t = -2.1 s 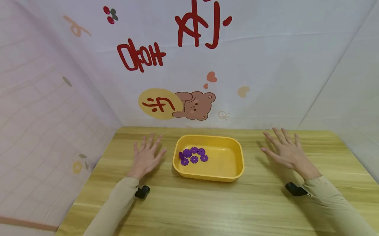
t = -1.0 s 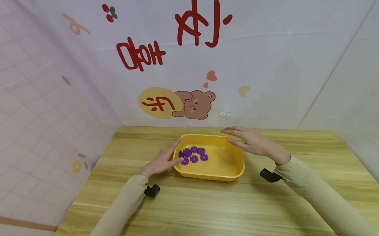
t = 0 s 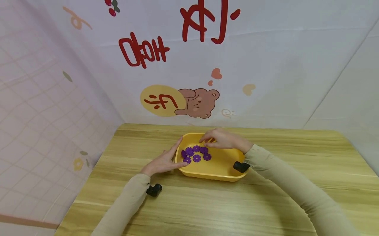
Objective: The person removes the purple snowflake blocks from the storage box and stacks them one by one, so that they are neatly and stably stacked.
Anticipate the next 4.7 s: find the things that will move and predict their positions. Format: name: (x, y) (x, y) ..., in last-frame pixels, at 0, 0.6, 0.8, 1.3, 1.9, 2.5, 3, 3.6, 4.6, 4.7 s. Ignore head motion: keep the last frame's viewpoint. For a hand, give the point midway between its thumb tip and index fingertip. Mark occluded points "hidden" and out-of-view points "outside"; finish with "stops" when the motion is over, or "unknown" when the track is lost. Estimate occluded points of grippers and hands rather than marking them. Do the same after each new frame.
right hand: (202, 145) (203, 151) (203, 150) (204, 151) (204, 155) (204, 155) (204, 155) (204, 156) (203, 152) (203, 151)

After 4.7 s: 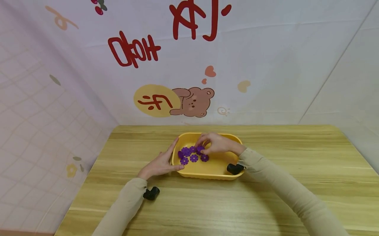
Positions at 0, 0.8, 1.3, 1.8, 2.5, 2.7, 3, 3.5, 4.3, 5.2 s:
purple snowflake block: (201, 149) (209, 140) (221, 139) (239, 138) (253, 140) (253, 142) (254, 146) stops
right hand: (199, 151) (207, 144) (220, 143) (237, 142) (252, 143) (252, 145) (253, 149) (254, 149) (254, 139) (232, 132)

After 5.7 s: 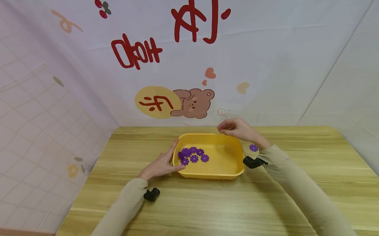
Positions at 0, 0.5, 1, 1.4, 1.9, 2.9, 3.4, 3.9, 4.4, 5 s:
right hand: (220, 131) (209, 135) (201, 140) (197, 146) (195, 150) (194, 155) (194, 157) (194, 159) (193, 156) (196, 147)

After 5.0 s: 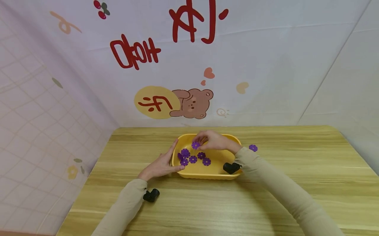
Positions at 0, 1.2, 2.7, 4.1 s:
purple snowflake block: (196, 144) (219, 134) (246, 140) (252, 146)
right hand: (195, 147) (219, 136) (247, 142) (255, 147)

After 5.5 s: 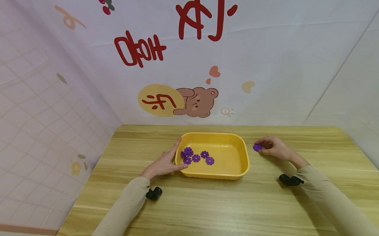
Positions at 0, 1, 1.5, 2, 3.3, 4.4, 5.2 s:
right hand: (259, 148) (247, 133) (235, 133) (220, 135) (205, 152) (202, 157) (200, 157)

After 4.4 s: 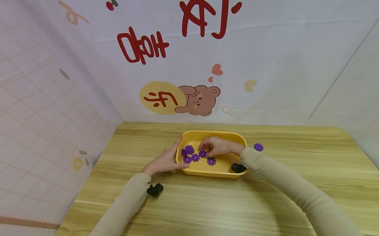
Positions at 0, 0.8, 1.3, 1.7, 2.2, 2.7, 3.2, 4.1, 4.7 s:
purple snowflake block: (203, 154) (201, 154) (201, 151) (202, 146) (207, 138) (217, 136) (227, 135) (245, 133) (255, 137)
right hand: (203, 155) (201, 156) (202, 152) (203, 148) (208, 140) (219, 138) (228, 138) (247, 136) (258, 140)

